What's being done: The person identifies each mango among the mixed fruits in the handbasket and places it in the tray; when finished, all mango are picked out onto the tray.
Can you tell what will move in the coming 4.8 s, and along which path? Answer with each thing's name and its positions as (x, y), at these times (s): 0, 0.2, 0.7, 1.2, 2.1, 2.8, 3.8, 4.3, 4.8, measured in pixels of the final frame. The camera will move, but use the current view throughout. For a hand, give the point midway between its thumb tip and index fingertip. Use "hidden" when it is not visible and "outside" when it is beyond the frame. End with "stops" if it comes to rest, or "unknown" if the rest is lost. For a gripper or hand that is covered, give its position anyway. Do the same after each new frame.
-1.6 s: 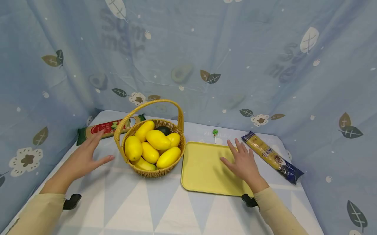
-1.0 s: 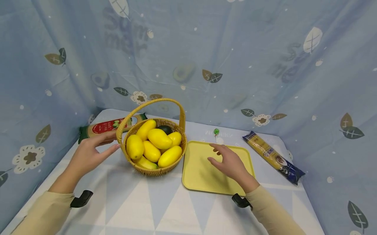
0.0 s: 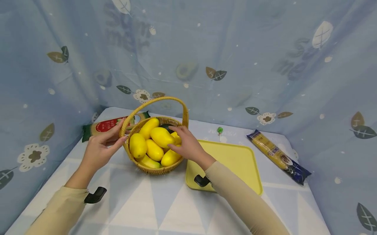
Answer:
yellow mango: (161, 137) (161, 137) (160, 137) (161, 137) (200, 142) (204, 147) stops
right hand: (166, 136) (160, 135) (157, 136) (159, 137) (198, 142) (203, 147) stops

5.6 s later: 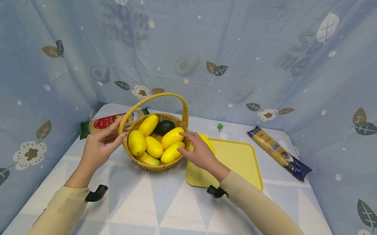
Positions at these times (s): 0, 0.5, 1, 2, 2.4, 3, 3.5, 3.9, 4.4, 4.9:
yellow mango: (137, 142) (137, 142) (137, 142) (137, 145) (137, 145) (138, 146) (143, 147) (162, 143) (195, 145) (224, 144)
right hand: (177, 142) (149, 141) (134, 140) (132, 145) (133, 146) (133, 147) (139, 147) (158, 142) (194, 144) (222, 142)

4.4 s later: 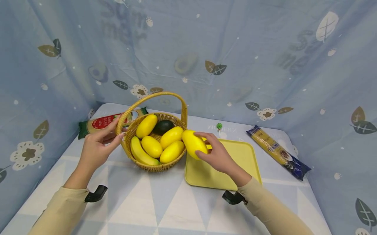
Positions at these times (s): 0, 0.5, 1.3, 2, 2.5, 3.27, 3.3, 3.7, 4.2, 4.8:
yellow mango: (194, 144) (223, 143) (227, 147) stops
right hand: (193, 143) (221, 142) (225, 145) (226, 145) (227, 146) (215, 144) (215, 144) (198, 150) (176, 149) (167, 154)

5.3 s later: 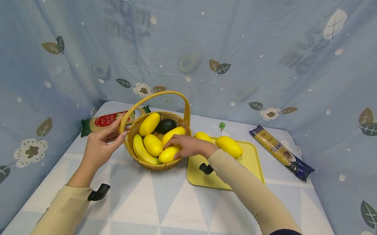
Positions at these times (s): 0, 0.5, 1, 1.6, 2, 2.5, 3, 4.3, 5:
yellow mango: (170, 154) (164, 154) (163, 150) (164, 150) (172, 142) (197, 141) (225, 145) (252, 151) (253, 152)
right hand: (167, 154) (161, 151) (161, 148) (160, 148) (168, 140) (194, 137) (223, 140) (250, 147) (252, 147)

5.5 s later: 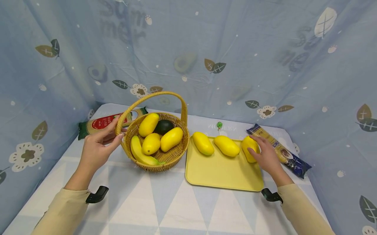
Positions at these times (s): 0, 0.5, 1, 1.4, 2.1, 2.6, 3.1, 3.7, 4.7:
yellow mango: (171, 139) (171, 139) (171, 139) (171, 139) (169, 141) (168, 145) (168, 145) (169, 141) (197, 149)
right hand: (248, 143) (228, 143) (200, 142) (179, 140) (167, 141) (167, 144) (166, 145) (169, 142) (195, 150)

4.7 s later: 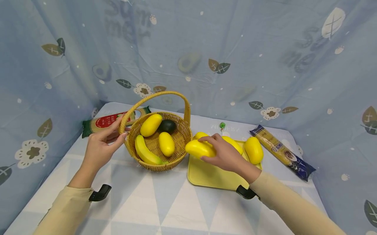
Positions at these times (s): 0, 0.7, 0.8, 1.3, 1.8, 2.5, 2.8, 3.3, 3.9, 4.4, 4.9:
yellow mango: (200, 149) (204, 165) (204, 165) (205, 166) (205, 168) (201, 169) stops
yellow mango: (167, 144) (167, 144) (167, 144) (167, 144) (167, 144) (167, 144) (167, 144) (167, 144) (159, 142) (157, 145) (161, 141)
right hand: (198, 150) (202, 164) (202, 164) (202, 167) (202, 166) (196, 152) (187, 144) (168, 137) (160, 139) (157, 142) (165, 139)

